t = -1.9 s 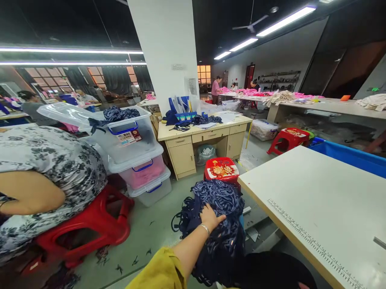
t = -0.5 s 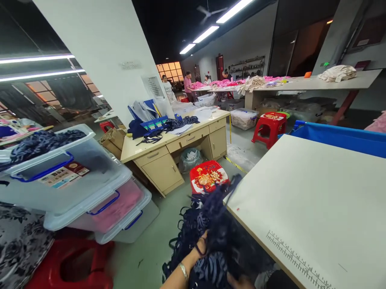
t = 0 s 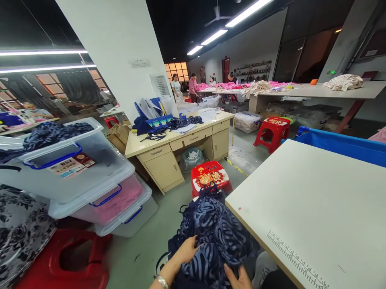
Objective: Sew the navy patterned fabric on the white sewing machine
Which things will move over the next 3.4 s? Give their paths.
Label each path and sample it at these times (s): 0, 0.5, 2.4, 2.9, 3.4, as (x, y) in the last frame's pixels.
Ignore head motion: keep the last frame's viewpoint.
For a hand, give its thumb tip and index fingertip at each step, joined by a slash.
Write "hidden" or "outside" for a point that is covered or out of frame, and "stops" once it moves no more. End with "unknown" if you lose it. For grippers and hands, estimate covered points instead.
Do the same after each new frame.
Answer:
navy patterned fabric piece: (205, 261) (195, 266) (231, 270) (277, 261) (324, 251)
pile of navy patterned fabric pieces: (214, 233) (213, 238) (157, 259) stops
right hand: (225, 264)/(226, 259) (215, 281)/(219, 283) (237, 277)/(230, 238) outside/(321, 254) outside

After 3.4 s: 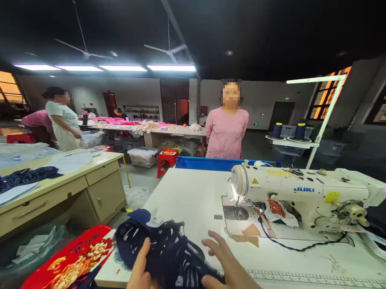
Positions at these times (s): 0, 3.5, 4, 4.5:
navy patterned fabric piece: (169, 253) (205, 229) (218, 240) (196, 230)

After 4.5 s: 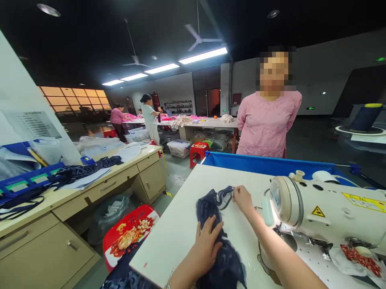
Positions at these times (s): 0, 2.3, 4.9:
navy patterned fabric piece: (218, 245) (262, 245) (262, 254)
left hand: (216, 245)/(223, 226) (269, 234)/(278, 236) (275, 238)/(281, 236)
right hand: (236, 190)/(233, 191) (307, 260)/(300, 262) (289, 235)/(288, 234)

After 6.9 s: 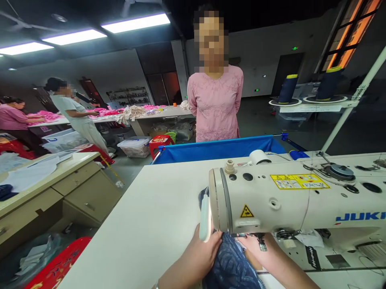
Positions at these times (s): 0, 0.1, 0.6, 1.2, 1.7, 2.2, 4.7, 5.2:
left hand: (220, 240)/(223, 241) (220, 240)/(223, 241) (222, 241)/(221, 250) (225, 240)/(226, 241) (225, 242)/(227, 242) (223, 242)/(227, 238) (221, 243)/(225, 239) (219, 239)/(223, 235)
right hand: (239, 232)/(238, 235) (239, 232)/(237, 234) (237, 232)/(235, 234) (233, 225)/(232, 228) (231, 223)/(231, 227) (234, 226)/(235, 233) (238, 229)/(237, 224) unknown

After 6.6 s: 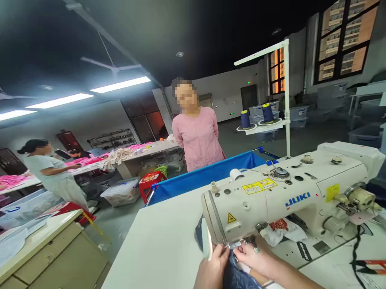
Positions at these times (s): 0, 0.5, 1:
navy patterned fabric piece: (235, 273) (228, 254) (231, 267)

